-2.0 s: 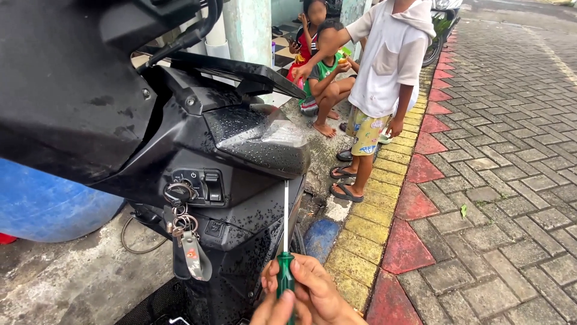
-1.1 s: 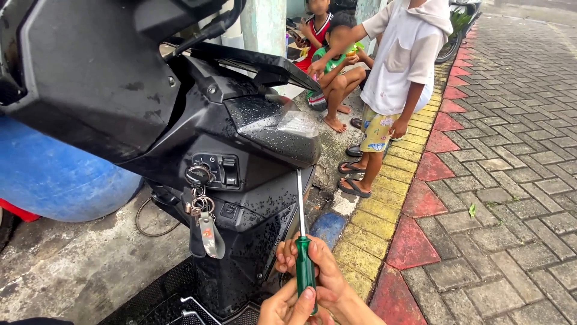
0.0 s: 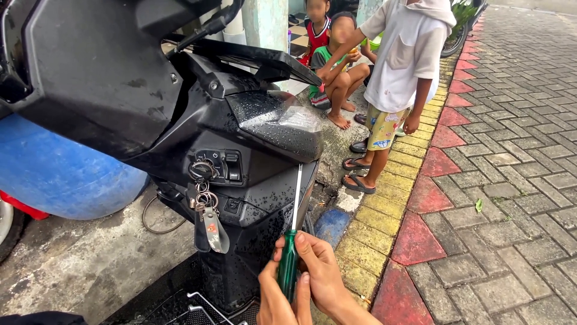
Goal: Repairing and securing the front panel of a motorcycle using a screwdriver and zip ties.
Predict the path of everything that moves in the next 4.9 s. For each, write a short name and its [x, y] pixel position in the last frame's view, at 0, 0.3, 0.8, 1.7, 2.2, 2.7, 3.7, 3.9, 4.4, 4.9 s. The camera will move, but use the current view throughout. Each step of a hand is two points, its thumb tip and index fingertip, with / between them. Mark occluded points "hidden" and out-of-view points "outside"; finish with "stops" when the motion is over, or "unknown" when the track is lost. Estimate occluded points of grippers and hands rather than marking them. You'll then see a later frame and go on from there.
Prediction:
green-handled screwdriver: [291, 237] [292, 239] [290, 238] [291, 237] [301, 237] [305, 239] [297, 240] [292, 238] [296, 240] [289, 238]
left hand: [301, 273]/[280, 262] [288, 275]/[295, 263] [294, 285]/[281, 268] [285, 272]/[308, 266] [308, 290]/[297, 268] [307, 292]/[321, 270] [305, 287]/[303, 270] [307, 292]/[285, 258] [291, 287]/[305, 264] [301, 281]/[296, 266]
right hand: [297, 234]/[275, 246] [298, 235]/[283, 248] [295, 240]/[272, 245] [298, 235]/[278, 247] [297, 232]/[285, 244] [315, 236]/[288, 235] [303, 240]/[286, 232] [296, 239]/[286, 231] [306, 238]/[274, 236] [291, 238]/[276, 239]

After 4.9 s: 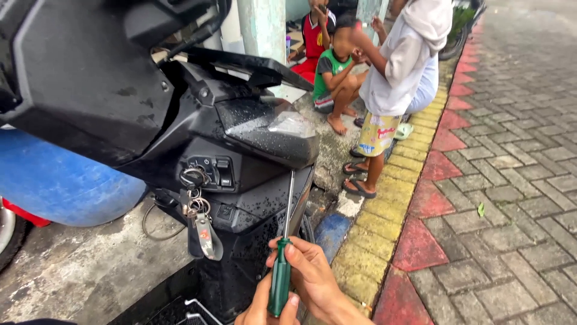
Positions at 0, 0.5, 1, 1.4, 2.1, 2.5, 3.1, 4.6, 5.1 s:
green-handled screwdriver: [283, 245] [284, 244] [281, 244] [286, 242] [289, 244] [301, 247] [292, 245] hidden hidden
left hand: [294, 288]/[290, 273] [286, 292]/[294, 271] [295, 293]/[282, 270] [292, 285]/[289, 263] [303, 294]/[274, 273] [305, 296]/[321, 278] [305, 293]/[289, 262] unknown
right hand: [285, 244]/[269, 246] [291, 246]/[271, 243] [282, 249]/[263, 249] [283, 245]/[268, 244] [292, 245]/[279, 235] [310, 238]/[276, 238] [292, 244]/[288, 242] [312, 183]/[293, 175] [302, 175]/[295, 173]

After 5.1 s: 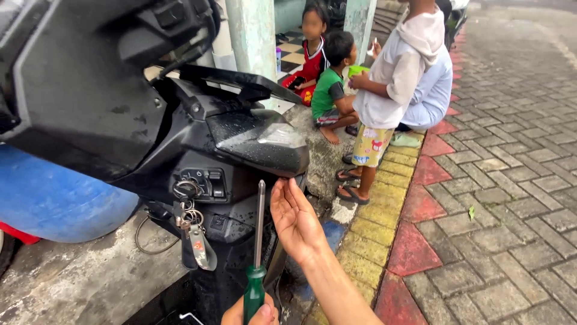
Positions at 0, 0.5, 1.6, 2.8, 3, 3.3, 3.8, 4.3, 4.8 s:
green-handled screwdriver: hidden [255, 267] [262, 267] [175, 302] [141, 306] [140, 296] [148, 294] [191, 319] outside
right hand: [293, 183]/[286, 181] [288, 185]/[286, 183] [288, 183]/[283, 181] [253, 291]/[250, 291] outside outside outside outside outside

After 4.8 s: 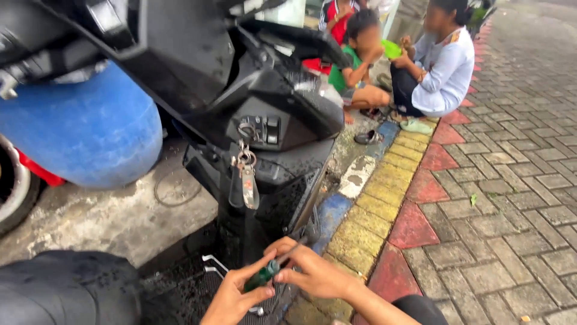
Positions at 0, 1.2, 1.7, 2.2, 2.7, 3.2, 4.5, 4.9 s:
green-handled screwdriver: [273, 265] [247, 269] [256, 252] [252, 260] [257, 256] [257, 252] [250, 254] [248, 256]
left hand: [275, 284]/[274, 251] [209, 297]/[248, 289] [237, 286]/[231, 269] [241, 283]/[214, 286] [242, 280]/[232, 260] [251, 268]/[226, 268] [243, 270]/[227, 263] [240, 272]/[224, 264]
right hand: [275, 270]/[265, 258] [252, 269]/[238, 266] [261, 251]/[257, 247] [281, 233]/[264, 228] [282, 233]/[273, 229] [284, 232]/[272, 231] [292, 240]/[292, 234] [292, 249]/[297, 251]

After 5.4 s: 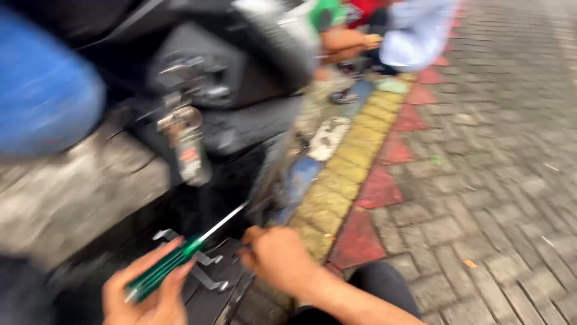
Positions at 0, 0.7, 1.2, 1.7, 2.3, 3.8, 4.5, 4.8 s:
green-handled screwdriver: [193, 246] [192, 244] [208, 231] [224, 219] [221, 270] [201, 213] [216, 213] [220, 219]
left hand: [180, 271]/[172, 252] [179, 259]/[157, 253] unknown
right hand: [242, 249]/[250, 240] [247, 263]/[251, 224] [239, 260]/[240, 228] [238, 248]/[235, 204] outside/[213, 315] [175, 249]/[153, 248] [190, 240]/[182, 239] [194, 238]/[168, 228]

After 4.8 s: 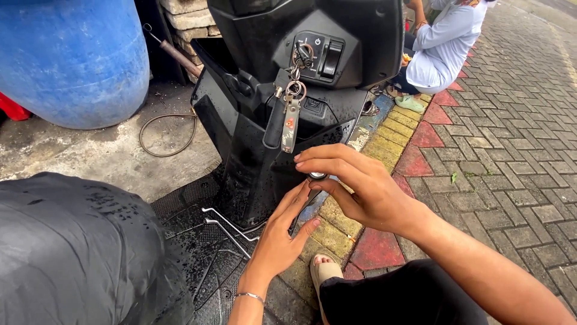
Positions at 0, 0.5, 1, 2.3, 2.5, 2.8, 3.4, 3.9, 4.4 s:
green-handled screwdriver: [316, 177] [307, 175] [318, 167] [358, 188] [358, 192] [352, 172] [356, 174] [366, 152] [349, 162]
left hand: [317, 220]/[312, 183] [307, 210]/[306, 190] [308, 191]/[308, 179] [312, 178]/[310, 179] [312, 178]/[314, 176] [310, 179]/[311, 179] [310, 181]/[312, 178] stops
right hand: [315, 181]/[300, 169] [313, 187]/[298, 175] [332, 167]/[316, 164] [335, 172]/[340, 161] [334, 173]/[339, 160] [338, 170]/[333, 160] [369, 157]/[361, 131] [391, 150]/[405, 128] [350, 173]/[357, 147]

